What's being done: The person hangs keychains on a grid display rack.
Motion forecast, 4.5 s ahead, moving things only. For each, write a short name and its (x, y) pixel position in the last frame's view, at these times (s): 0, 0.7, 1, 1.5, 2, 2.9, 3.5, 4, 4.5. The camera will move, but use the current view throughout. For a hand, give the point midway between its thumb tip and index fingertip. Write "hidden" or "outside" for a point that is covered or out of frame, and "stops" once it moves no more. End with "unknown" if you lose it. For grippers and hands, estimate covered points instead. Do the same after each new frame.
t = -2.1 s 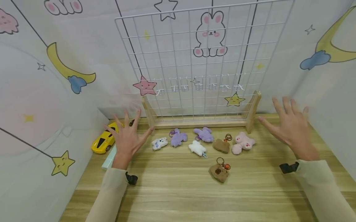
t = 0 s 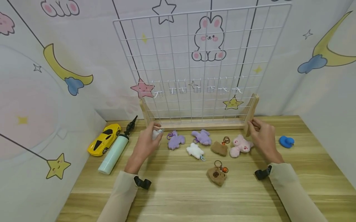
white plush keychain: (157, 133) (162, 120) (160, 116) (160, 114) (160, 106) stops
purple plush bunny keychain: (176, 141) (176, 141) (176, 141) (176, 141) (176, 141) (176, 141) (176, 141) (177, 141) (179, 129)
left hand: (160, 130) (159, 109) (158, 105) (158, 104) (159, 112) (168, 134) (168, 136) (172, 129) (174, 121)

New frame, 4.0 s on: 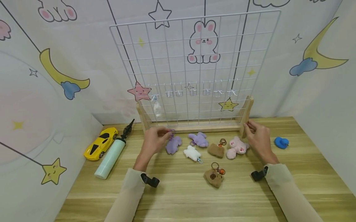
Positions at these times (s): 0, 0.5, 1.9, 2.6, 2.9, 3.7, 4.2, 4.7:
purple plush bunny keychain: (174, 144) (176, 131) (172, 110) stops
left hand: (169, 131) (171, 123) (163, 100) (170, 114) (179, 124) (189, 145) (190, 145) (188, 141)

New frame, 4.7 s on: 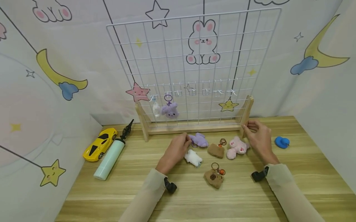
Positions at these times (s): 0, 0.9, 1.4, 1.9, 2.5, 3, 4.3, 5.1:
purple plush bunny keychain: (199, 140) (190, 135) (187, 126) (187, 116) (183, 113) (181, 113) (177, 108) (177, 108)
left hand: (188, 141) (183, 123) (180, 113) (177, 99) (175, 96) (173, 95) (176, 114) (196, 161)

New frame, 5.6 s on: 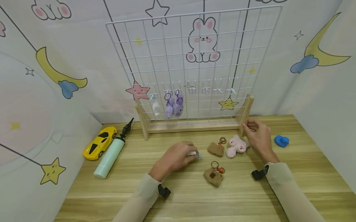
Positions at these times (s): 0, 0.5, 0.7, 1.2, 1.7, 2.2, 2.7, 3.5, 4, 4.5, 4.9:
white plush keychain: (193, 154) (194, 141) (191, 136) (192, 115) (198, 106) (198, 106) (201, 108) (191, 101) stops
left hand: (195, 155) (191, 137) (189, 128) (186, 106) (191, 95) (190, 95) (192, 98) (208, 129) (221, 139) (217, 144) (215, 137)

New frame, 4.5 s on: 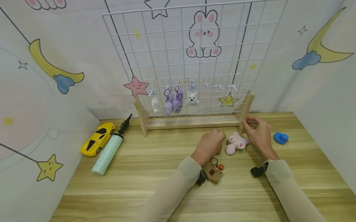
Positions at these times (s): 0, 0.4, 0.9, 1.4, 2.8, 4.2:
brown plush capybara keychain: (220, 147) (217, 147) (216, 131) (206, 113) (210, 108) (206, 101)
left hand: (217, 141) (214, 135) (210, 119) (199, 101) (203, 94) (205, 113)

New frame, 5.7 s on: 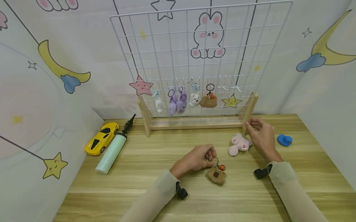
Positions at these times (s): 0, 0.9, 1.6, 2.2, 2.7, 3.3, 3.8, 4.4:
brown plush capybara keychain: (216, 175) (216, 168) (214, 155) (221, 127) (226, 114) stops
left hand: (212, 160) (210, 153) (212, 143) (218, 115) (223, 101) (223, 98) (222, 99) (220, 100)

